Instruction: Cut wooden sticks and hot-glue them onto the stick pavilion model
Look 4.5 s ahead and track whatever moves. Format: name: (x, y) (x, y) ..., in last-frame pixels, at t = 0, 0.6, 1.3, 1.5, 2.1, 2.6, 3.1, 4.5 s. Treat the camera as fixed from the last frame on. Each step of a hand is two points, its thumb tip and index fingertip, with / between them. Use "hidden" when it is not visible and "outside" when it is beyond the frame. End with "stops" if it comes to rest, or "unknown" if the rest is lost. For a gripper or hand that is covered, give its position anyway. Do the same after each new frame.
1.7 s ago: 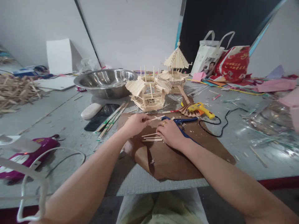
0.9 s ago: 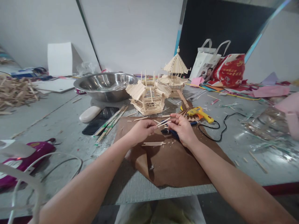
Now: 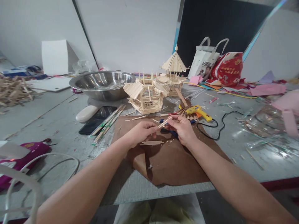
blue hand cutter: (172, 129) (172, 129) (172, 129) (172, 129) (174, 129) (173, 124) (169, 122) (165, 125)
thin wooden stick: (164, 123) (163, 122) (160, 116) (158, 113) (155, 111) (156, 109) (161, 110) (162, 111)
thin wooden stick: (164, 124) (164, 124) (163, 124) (159, 130) (162, 137) stops
left hand: (160, 128)/(159, 134) (157, 127)/(159, 130) (153, 123)/(153, 127) (152, 121)/(151, 126) (150, 119)/(150, 124) (150, 118)/(150, 123) (155, 120)/(155, 124) (159, 121)/(157, 125)
right hand: (168, 120)/(170, 118) (171, 117)/(173, 117) (169, 118)/(171, 118) (163, 126)/(165, 124) (174, 142)/(173, 121) (180, 131)/(178, 124) (174, 130)/(170, 117) (171, 133)/(169, 125)

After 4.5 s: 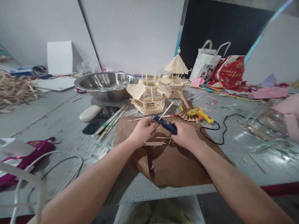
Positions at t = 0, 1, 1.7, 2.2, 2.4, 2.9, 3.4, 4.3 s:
left hand: (162, 122)/(159, 125) (160, 124)/(161, 128) (157, 124)/(155, 132) (161, 126)/(158, 133) (161, 126)/(159, 133) (161, 126)/(164, 130) (161, 125)/(164, 130) (157, 125)/(157, 126)

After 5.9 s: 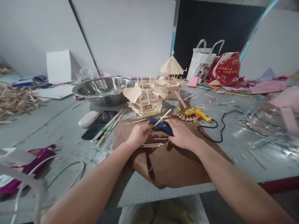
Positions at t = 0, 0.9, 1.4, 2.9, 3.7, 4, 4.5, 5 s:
blue hand cutter: (164, 127) (167, 125) (170, 127) (170, 125) (170, 127) (175, 130) (174, 119) (167, 125)
thin wooden stick: (162, 118) (161, 114) (162, 119) (165, 119) (150, 122) (152, 120) (153, 121) (153, 123)
left hand: (148, 130)/(155, 131) (155, 126)/(151, 135) (155, 127)/(156, 129) (139, 116)/(137, 114) (152, 120)/(153, 125) (154, 123)/(154, 126) (154, 125)/(154, 125) (154, 126)/(156, 125)
right hand: (170, 135)/(164, 123) (170, 132)/(169, 122) (167, 131)/(174, 121) (168, 122)/(167, 124) (166, 132)/(166, 122) (177, 144)/(177, 120) (178, 129)/(176, 121) (173, 134)/(167, 120)

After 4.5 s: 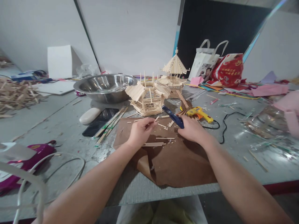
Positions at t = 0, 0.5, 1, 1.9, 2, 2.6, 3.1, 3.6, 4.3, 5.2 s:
blue hand cutter: (176, 119) (170, 124) (169, 124) (169, 124) (169, 124) (171, 122) (172, 127) (179, 131) stops
thin wooden stick: (156, 120) (155, 122) (155, 123) (156, 123) (156, 123) (154, 121) (161, 138) (157, 139) stops
clear and green chopstick wrapper: hidden hidden hidden hidden hidden hidden hidden (102, 130) (118, 117) hidden
left hand: (156, 124)/(156, 124) (156, 125)/(158, 124) (156, 125)/(158, 123) (157, 124)/(158, 124) (157, 125)/(159, 123) (155, 123)/(156, 123) (161, 136)/(161, 136) (128, 118)/(127, 119) (116, 124)/(117, 121) unknown
right hand: (180, 129)/(178, 121) (175, 134)/(169, 120) (175, 134)/(169, 122) (175, 134)/(171, 126) (174, 134)/(172, 128) (175, 131)/(173, 119) (171, 135)/(177, 125) (170, 135)/(176, 125) (169, 135)/(175, 122) (167, 134)/(169, 124)

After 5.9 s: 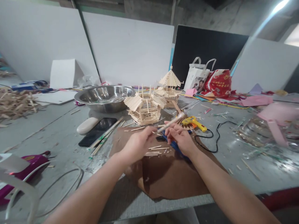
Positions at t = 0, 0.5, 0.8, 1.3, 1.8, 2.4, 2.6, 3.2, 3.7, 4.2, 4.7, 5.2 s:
long wooden chopstick: (169, 124) (175, 128) (175, 129) (173, 127) (182, 121) (162, 128) (160, 130) (158, 129) (153, 129) stops
long wooden chopstick: (170, 126) (176, 129) (176, 130) (174, 128) (182, 123) (164, 137) (162, 140) (160, 141) (155, 148) (153, 155) stops
clear and green chopstick wrapper: (166, 127) (163, 134) (161, 136) (155, 133) (123, 126) (127, 130) (132, 133) (125, 134) stops
left hand: (154, 135)/(156, 133) (159, 139)/(155, 146) (161, 140)/(159, 146) (151, 134)/(146, 141) (117, 124)/(116, 128) (126, 133)/(127, 122) (136, 132)/(136, 123) (152, 135)/(154, 136) (147, 133)/(147, 136) (147, 135)/(147, 137) (148, 132)/(147, 136) (149, 133)/(147, 137)
right hand: (170, 130)/(164, 124) (168, 130)/(164, 132) (162, 136)/(158, 138) (191, 117)/(184, 121) (204, 115)/(198, 117) (179, 120)/(175, 123) (177, 121)/(173, 124) (169, 128)/(165, 130) (163, 140)/(165, 138) (160, 152)/(161, 151) (162, 145)/(163, 136) (175, 152)/(173, 133)

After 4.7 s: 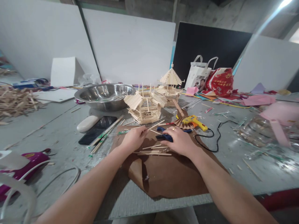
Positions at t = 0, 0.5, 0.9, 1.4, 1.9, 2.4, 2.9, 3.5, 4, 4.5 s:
blue hand cutter: (169, 135) (173, 139) (171, 131) (176, 119) (175, 120) (174, 125) (175, 126) (175, 126) (179, 124) (182, 123)
thin wooden stick: (151, 147) (151, 147) (151, 147) (151, 147) (151, 145) (152, 140) (152, 140) (158, 130) (161, 128) (163, 131)
long wooden chopstick: (152, 127) (153, 127) (152, 124) (152, 140) (154, 144) (154, 144) (154, 143) (157, 135) (160, 131) (162, 133)
left hand: (148, 131)/(147, 135) (149, 131)/(147, 136) (148, 129)/(146, 135) (150, 141)/(151, 142) (147, 147)/(147, 148) (147, 143)/(144, 144) (149, 143)/(145, 143) (156, 137)/(156, 141) (160, 136)/(158, 142) (160, 136)/(161, 142)
right hand: (162, 144)/(163, 135) (175, 151)/(173, 132) (178, 140)/(175, 131) (179, 129)/(180, 121) (177, 131)/(176, 125) (173, 133)/(173, 131) (171, 134)/(173, 133) (167, 134)/(166, 129) (169, 129)/(171, 125) (171, 128)/(173, 124)

